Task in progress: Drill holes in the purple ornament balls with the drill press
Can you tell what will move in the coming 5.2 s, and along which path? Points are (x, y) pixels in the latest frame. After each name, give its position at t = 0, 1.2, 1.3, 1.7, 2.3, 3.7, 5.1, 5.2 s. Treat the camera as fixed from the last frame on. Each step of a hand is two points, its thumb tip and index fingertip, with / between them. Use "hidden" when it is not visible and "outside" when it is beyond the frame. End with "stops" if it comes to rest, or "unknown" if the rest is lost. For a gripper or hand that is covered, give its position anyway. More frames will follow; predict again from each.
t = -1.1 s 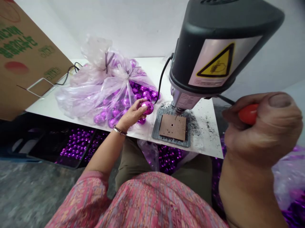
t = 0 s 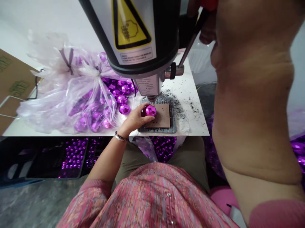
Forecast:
drill press lever with red knob: hidden hidden (203, 78) (191, 96) (188, 102) (204, 76) (203, 77) (202, 78)
purple ornament ball: (151, 111) (157, 111) (158, 111) (158, 111) (158, 111) hidden hidden hidden
purple ornament ball: (124, 110) (124, 110) (124, 110) (124, 110) (124, 110) (121, 111) (151, 112) (153, 113)
left hand: (153, 117)/(151, 105) (161, 117)/(158, 105) (162, 117)/(158, 105) (162, 116)/(159, 106) (163, 116)/(158, 105) (124, 109)/(123, 104) (152, 118)/(150, 106) (153, 117)/(153, 104)

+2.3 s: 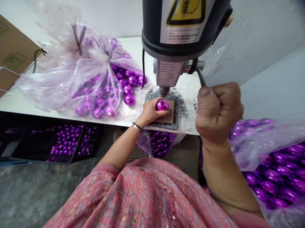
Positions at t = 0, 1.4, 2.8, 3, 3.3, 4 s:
drill press lever with red knob: (206, 95) (233, 69) (232, 69) (231, 69) (230, 71) (222, 82)
purple ornament ball: (130, 99) (127, 100) (158, 105) (160, 105) stops
left hand: (166, 112)/(163, 101) (129, 100)/(128, 94) (156, 112)/(155, 100) (157, 111)/(158, 99) (162, 112)/(163, 99) (165, 113)/(163, 101)
right hand: (203, 91)/(200, 102) (265, 6)/(234, 69) (255, 11)/(244, 59) (263, 10)/(243, 60) (258, 18)/(238, 62) (243, 46)/(215, 82)

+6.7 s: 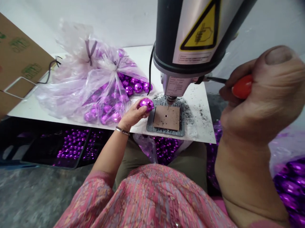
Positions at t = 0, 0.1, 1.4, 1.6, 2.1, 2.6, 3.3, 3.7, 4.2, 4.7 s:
drill press lever with red knob: (243, 87) (243, 86) (237, 92) (233, 96) (215, 109) (206, 115) (246, 79) (243, 85) stops
purple ornament ball: (146, 105) (155, 109) (168, 113) (168, 113) (168, 112) (168, 112) (172, 153) hidden hidden hidden
purple ornament ball: (138, 87) (138, 87) (138, 87) (138, 87) (138, 87) (138, 87) (138, 87) (137, 86) (142, 96) (160, 111)
left hand: (149, 105)/(149, 99) (156, 110)/(156, 105) (172, 117)/(167, 106) (172, 118)/(168, 109) (172, 118)/(168, 109) (173, 118)/(168, 110) (171, 145)/(171, 127) (139, 84)/(138, 81) (145, 99)/(142, 90) (164, 114)/(161, 106)
right hand: (283, 43)/(229, 85) (279, 37)/(232, 84) (254, 56)/(235, 90) (252, 64)/(227, 95) (218, 99)/(204, 107) (216, 108)/(200, 111) (274, 31)/(228, 78) (259, 47)/(224, 87) (266, 44)/(224, 88) (271, 40)/(233, 83)

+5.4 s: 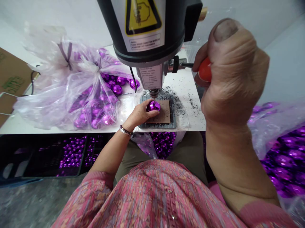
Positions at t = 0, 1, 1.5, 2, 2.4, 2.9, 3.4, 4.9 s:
drill press lever with red knob: (206, 70) (194, 84) (189, 96) (207, 69) (207, 70) (199, 90) (197, 89) (198, 94)
purple ornament ball: (154, 107) (157, 108) (157, 108) (156, 108) (153, 108) (150, 109) (136, 111) hidden
left hand: (157, 112)/(154, 101) (161, 114)/(158, 103) (162, 114)/(157, 102) (162, 114)/(157, 106) (157, 115)/(153, 104) (153, 116)/(151, 104) (141, 121)/(139, 107) (138, 83)/(135, 82)
right hand: (211, 22)/(199, 62) (186, 78)/(187, 92) (186, 91)/(180, 98) (220, 32)/(201, 71) (216, 34)/(201, 72) (200, 67)/(193, 89) (199, 73)/(190, 91) (199, 78)/(189, 93)

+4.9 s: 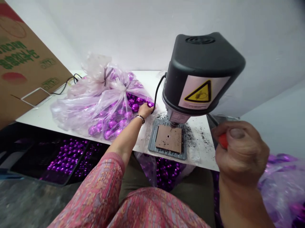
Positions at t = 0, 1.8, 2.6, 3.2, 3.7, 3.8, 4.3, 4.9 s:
drill press lever with red knob: (223, 140) hidden (239, 97) (223, 125) (216, 133) (216, 137) (213, 142) (245, 102)
purple ornament ball: (150, 106) (166, 133) (169, 132) (171, 132) (171, 132) (171, 132) (172, 133) (171, 163)
left hand: (156, 106)/(153, 104) (167, 138)/(164, 125) (172, 139)/(171, 128) (173, 139)/(171, 126) (173, 139)/(171, 126) (173, 139)/(172, 127) (175, 139)/(172, 128) (174, 175)/(176, 151)

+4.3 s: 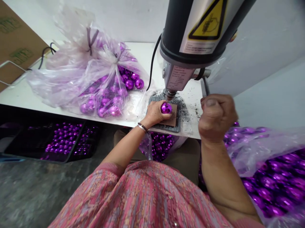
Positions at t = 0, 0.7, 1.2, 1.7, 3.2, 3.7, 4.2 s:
drill press lever with red knob: (208, 104) (248, 55) (245, 70) (243, 74) hidden hidden (242, 60)
purple ornament ball: (166, 109) (165, 135) hidden hidden hidden hidden hidden
purple ornament ball: hidden hidden (133, 80) (140, 86) (161, 106) (163, 108) (164, 109)
left hand: (169, 115)/(167, 105) (168, 144)/(170, 125) (135, 85)/(136, 79) (142, 84)/(141, 85) (166, 110)/(161, 103) (167, 113)/(166, 104) (167, 115)/(165, 102)
right hand: (213, 99)/(201, 103) (261, 17)/(245, 48) (256, 35)/(225, 70) (257, 40)/(223, 75) unknown

